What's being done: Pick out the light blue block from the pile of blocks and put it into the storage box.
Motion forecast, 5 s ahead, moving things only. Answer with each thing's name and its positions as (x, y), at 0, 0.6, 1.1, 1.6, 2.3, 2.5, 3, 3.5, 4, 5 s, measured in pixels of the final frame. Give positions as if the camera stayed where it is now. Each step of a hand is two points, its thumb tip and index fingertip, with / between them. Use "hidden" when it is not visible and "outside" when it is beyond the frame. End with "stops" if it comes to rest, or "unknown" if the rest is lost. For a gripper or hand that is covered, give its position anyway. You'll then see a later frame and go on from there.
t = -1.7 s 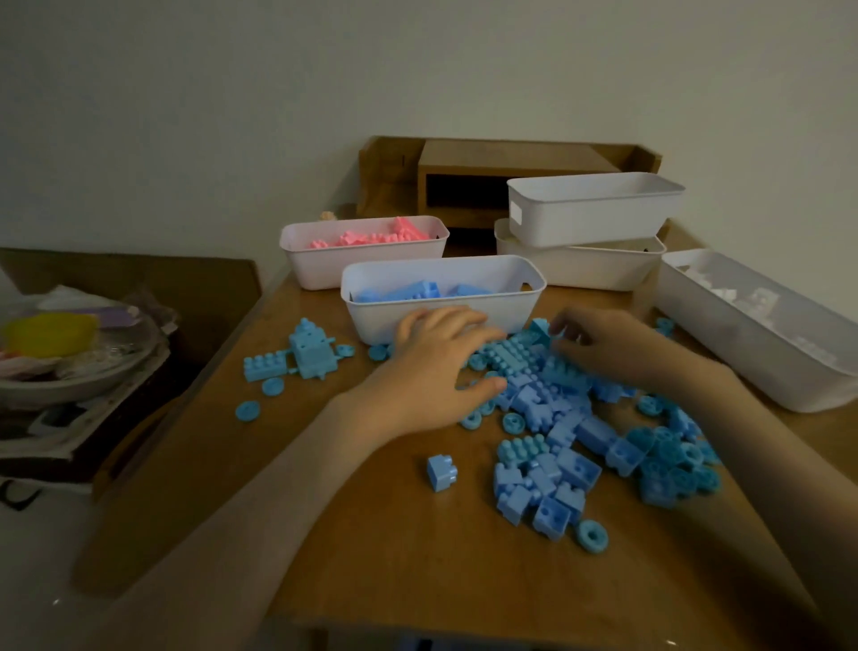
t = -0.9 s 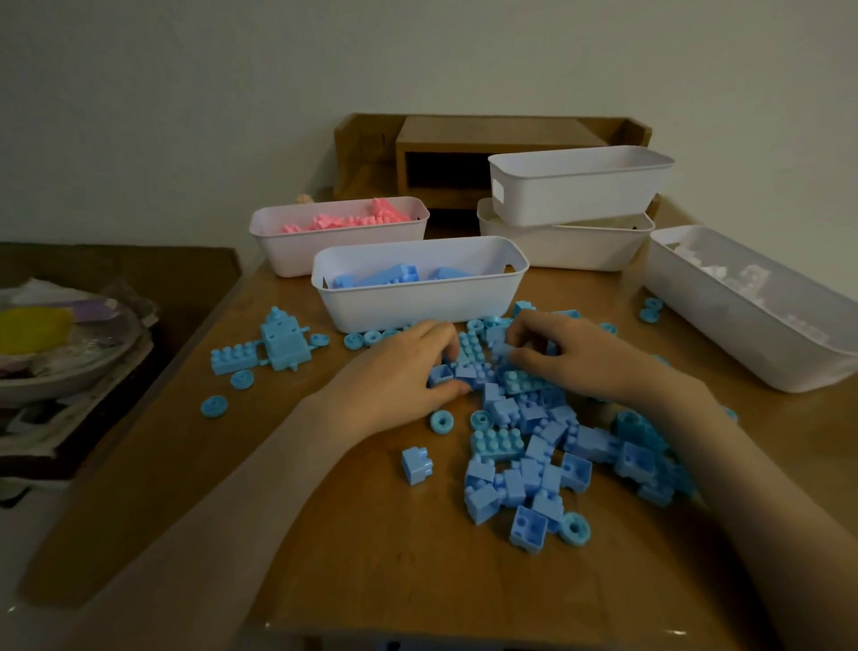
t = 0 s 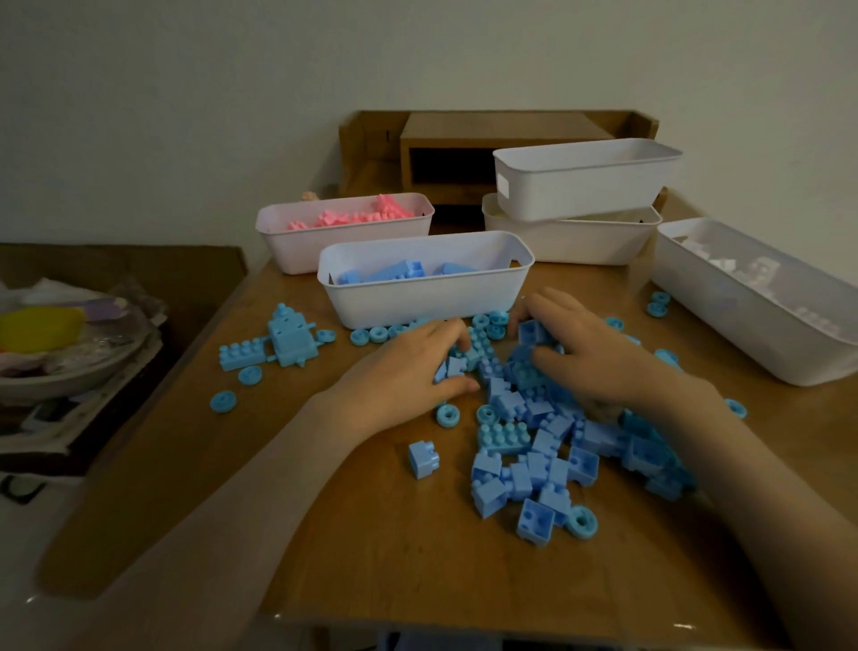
small light blue block: (424, 459) (424, 459) (427, 451) (407, 259) hidden hidden hidden hidden hidden hidden
handful of light blue blocks: (450, 366) (424, 405) (397, 443) (389, 269) hidden hidden hidden hidden hidden hidden
handful of light blue blocks: (531, 336) (495, 352) (491, 350) (493, 248) hidden hidden hidden hidden hidden hidden
handful of light blue blocks: hidden hidden hidden hidden hidden hidden (508, 380) (501, 388) (464, 398) (477, 382)
handful of light blue blocks: hidden hidden hidden hidden hidden hidden (555, 387) (564, 401) (496, 444) (534, 358)
left hand: (484, 378)/(468, 349) (435, 302)/(416, 319) (442, 470)/(413, 450) (421, 259)/(407, 261) (478, 358)/(501, 321) (502, 399)/(508, 372) (485, 355)/(505, 360) (490, 393)/(507, 372) (463, 381)/(468, 384) (504, 389)/(475, 393)
right hand: (526, 346)/(511, 333) (474, 364)/(475, 348) (469, 362)/(471, 342) (470, 256)/(477, 242) (476, 321)/(474, 274) (524, 400)/(521, 376) (562, 347)/(563, 324) (531, 418)/(519, 413) (479, 463)/(456, 438) (537, 355)/(499, 345)

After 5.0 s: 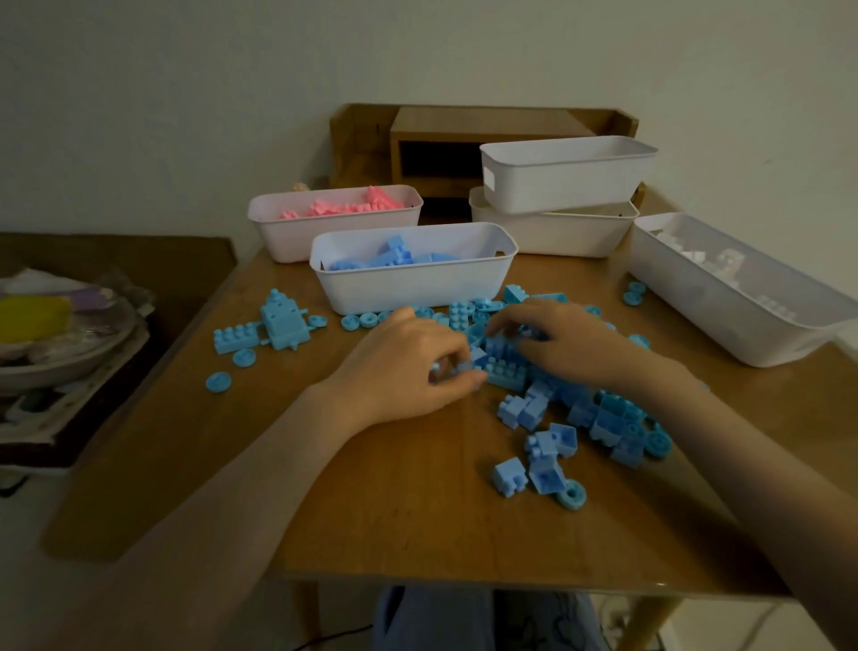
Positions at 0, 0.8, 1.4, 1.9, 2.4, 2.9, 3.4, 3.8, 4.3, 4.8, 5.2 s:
handful of light blue blocks: (463, 362) (404, 243) hidden hidden hidden hidden hidden hidden hidden hidden hidden
handful of light blue blocks: hidden (482, 357) (482, 357) (480, 352) (476, 336) (481, 340) (485, 344) (424, 265) hidden hidden hidden
handful of light blue blocks: hidden hidden hidden hidden (526, 344) (556, 345) (558, 326) (536, 245) hidden hidden hidden
handful of light blue blocks: hidden hidden hidden hidden hidden hidden hidden hidden (525, 408) (519, 388) (502, 371)
handful of light blue blocks: hidden hidden hidden hidden hidden hidden hidden (529, 316) (529, 316) (540, 328) (545, 329)
left hand: (488, 368)/(460, 373) (406, 234)/(406, 222) (483, 318)/(494, 294) (492, 352)/(503, 329) (476, 324)/(477, 317) (468, 308)/(493, 291) (495, 343)/(498, 325) (442, 240)/(439, 248) (448, 260)/(452, 254) (552, 399)/(522, 364) (511, 367)/(522, 359)
right hand: (519, 339)/(483, 329) (471, 240)/(439, 198) (514, 337)/(498, 325) (508, 350)/(500, 347) (520, 347)/(509, 334) (519, 374)/(541, 358) (520, 336)/(535, 331) (506, 249)/(521, 245) (488, 253)/(478, 246) (535, 333)/(522, 313) (540, 332)/(505, 301)

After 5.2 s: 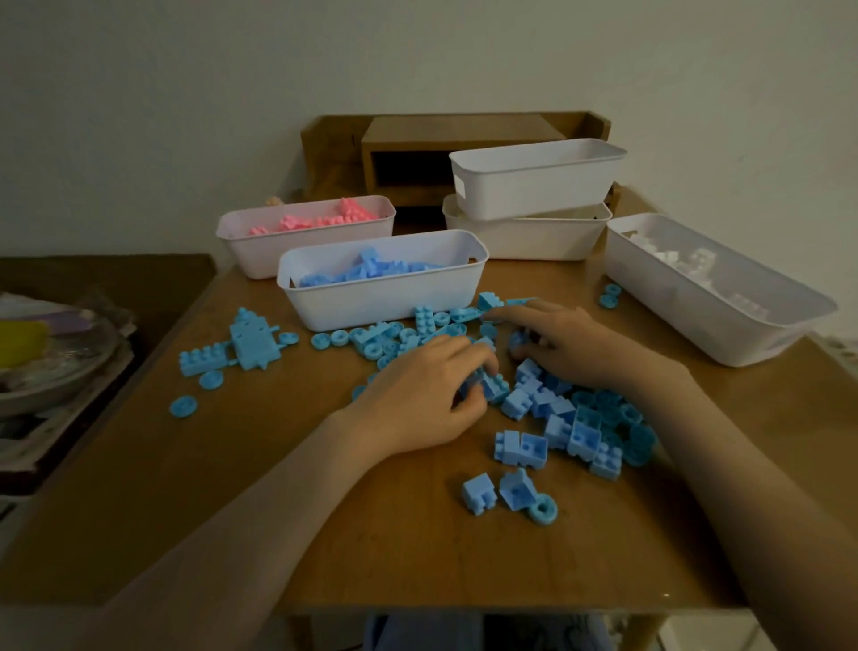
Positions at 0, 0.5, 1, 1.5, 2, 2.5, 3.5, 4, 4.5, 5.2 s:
handful of light blue blocks: (476, 383) (474, 356) (447, 341) (450, 342) (404, 265) hidden hidden hidden hidden hidden
handful of light blue blocks: (517, 338) (508, 346) (492, 352) (495, 345) (457, 281) hidden hidden hidden hidden hidden
handful of light blue blocks: hidden (524, 448) (524, 448) (524, 448) (524, 448) (524, 448) (483, 415) (467, 378) (463, 383) (371, 257)
handful of light blue blocks: hidden hidden hidden hidden hidden hidden (513, 402) (494, 364) (493, 369) (474, 284)
teal toy wheel: (542, 509) (542, 509) (542, 509) (542, 509) (542, 509) (542, 509) (556, 479) stops
left hand: (482, 379)/(494, 370) (495, 365)/(460, 359) (466, 326)/(451, 340) (461, 332)/(450, 329) (400, 251)/(392, 257) (397, 240)/(383, 246) (527, 431)/(496, 373) (457, 364)/(445, 386) (482, 380)/(460, 360) (389, 251)/(374, 241)
right hand: (515, 341)/(478, 311) (490, 355)/(473, 336) (493, 358)/(456, 334) (490, 358)/(477, 334) (452, 290)/(446, 267) (424, 255)/(414, 250) (500, 412)/(476, 372) (478, 372)/(460, 347) (480, 379)/(465, 356) (467, 283)/(459, 275)

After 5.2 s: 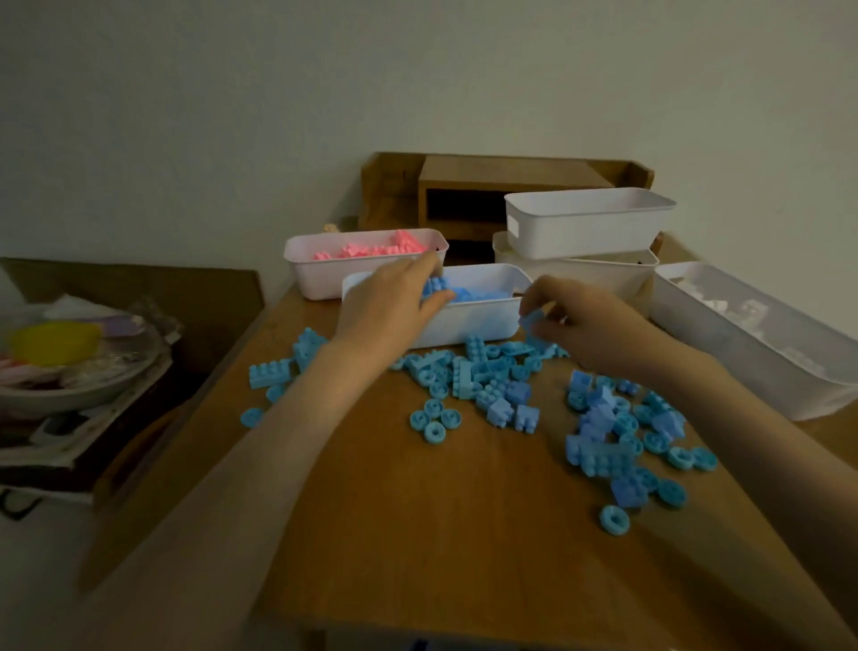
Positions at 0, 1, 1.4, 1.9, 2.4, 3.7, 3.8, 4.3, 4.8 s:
handful of light blue blocks: (509, 407) (509, 407) (515, 408) (514, 376) (498, 399) (424, 281) hidden hidden hidden
handful of light blue blocks: (590, 393) (590, 393) (582, 386) (572, 375) (534, 387) (442, 286) hidden hidden hidden
handful of light blue blocks: hidden hidden hidden hidden hidden hidden hidden (620, 490) (577, 430)
left hand: (456, 283)/(441, 273) (506, 360)/(516, 327) (531, 422)/(505, 390) (527, 365)/(508, 369) (500, 388)/(495, 363) (427, 279)/(412, 270) (426, 278)/(415, 266) (625, 489)/(598, 394) (605, 439)/(588, 391)
right hand: (526, 318)/(519, 310) (574, 328)/(566, 323) (542, 378)/(541, 377) (550, 372)/(528, 343) (528, 392)/(515, 372) (444, 280)/(435, 277) (454, 281)/(440, 269) (569, 365)/(554, 329) (623, 389)/(617, 364)

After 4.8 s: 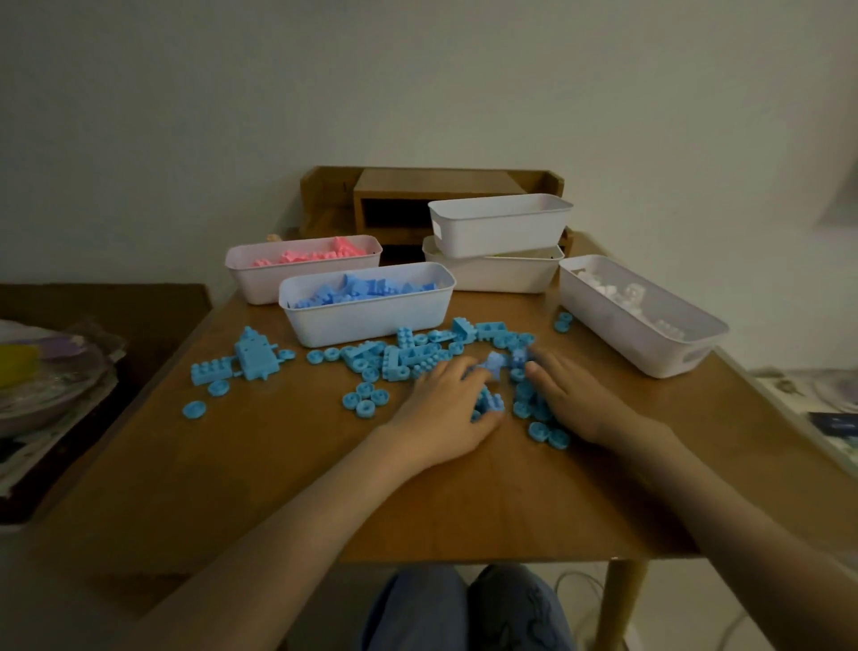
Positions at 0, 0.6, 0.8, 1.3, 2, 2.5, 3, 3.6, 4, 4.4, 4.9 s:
handful of light blue blocks: (488, 400) (451, 385) (438, 386) (429, 355) (444, 382) (450, 387) (439, 358) (391, 267) (370, 287) hidden hidden
left hand: (508, 404)/(498, 367) (451, 391)/(459, 373) (451, 389)/(447, 381) (437, 356)/(435, 341) (454, 396)/(461, 372) (459, 397)/(453, 381) (447, 362)/(448, 324) (386, 271)/(386, 254) (353, 285)/(356, 272) (421, 329)/(425, 300) (443, 377)/(445, 354)
right hand: (526, 363)/(526, 344) (502, 363)/(489, 351) (491, 377)/(473, 359) (468, 347)/(452, 348) (465, 371)/(437, 363) (460, 345)/(449, 330) (455, 344)/(447, 341) (402, 260)/(399, 258) (403, 276)/(395, 281) (454, 325)/(428, 315) (478, 359)/(467, 360)

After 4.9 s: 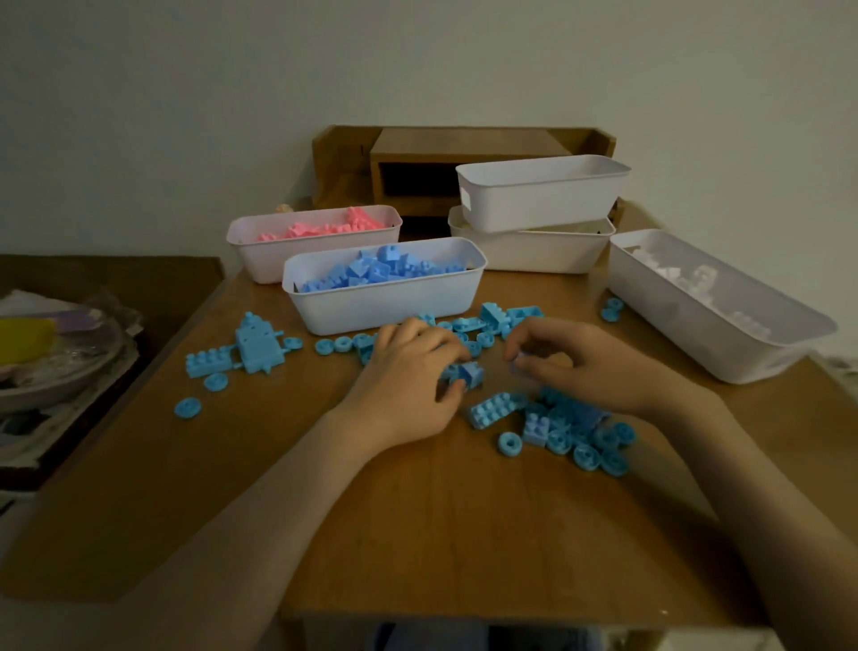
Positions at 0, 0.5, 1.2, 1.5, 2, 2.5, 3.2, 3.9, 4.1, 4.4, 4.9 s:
handful of light blue blocks: (466, 375) (475, 374) (492, 364) (466, 381) (480, 373) (480, 378) (481, 374) (484, 356) (478, 356) (475, 360) (381, 266)
handful of light blue blocks: (520, 360) (550, 346) (592, 328) (571, 368) (549, 359) (584, 343) (555, 357) (534, 347) (526, 341) (519, 340) (409, 266)
left hand: (470, 377)/(473, 348) (481, 377)/(470, 371) (471, 374)/(497, 358) (484, 380)/(477, 381) (491, 370)/(512, 338) (495, 379)/(503, 364) (500, 373)/(507, 354) (502, 358)/(480, 350) (493, 361)/(473, 347) (490, 365)/(474, 350) (383, 268)/(382, 252)
right hand: (513, 358)/(500, 359) (507, 418)/(501, 401) (556, 315)/(575, 339) (537, 376)/(563, 376) (517, 358)/(502, 354) (545, 360)/(543, 355) (522, 358)/(527, 380) (551, 289)/(493, 324) (519, 355)/(489, 328) (513, 351)/(490, 334) (415, 250)/(409, 248)

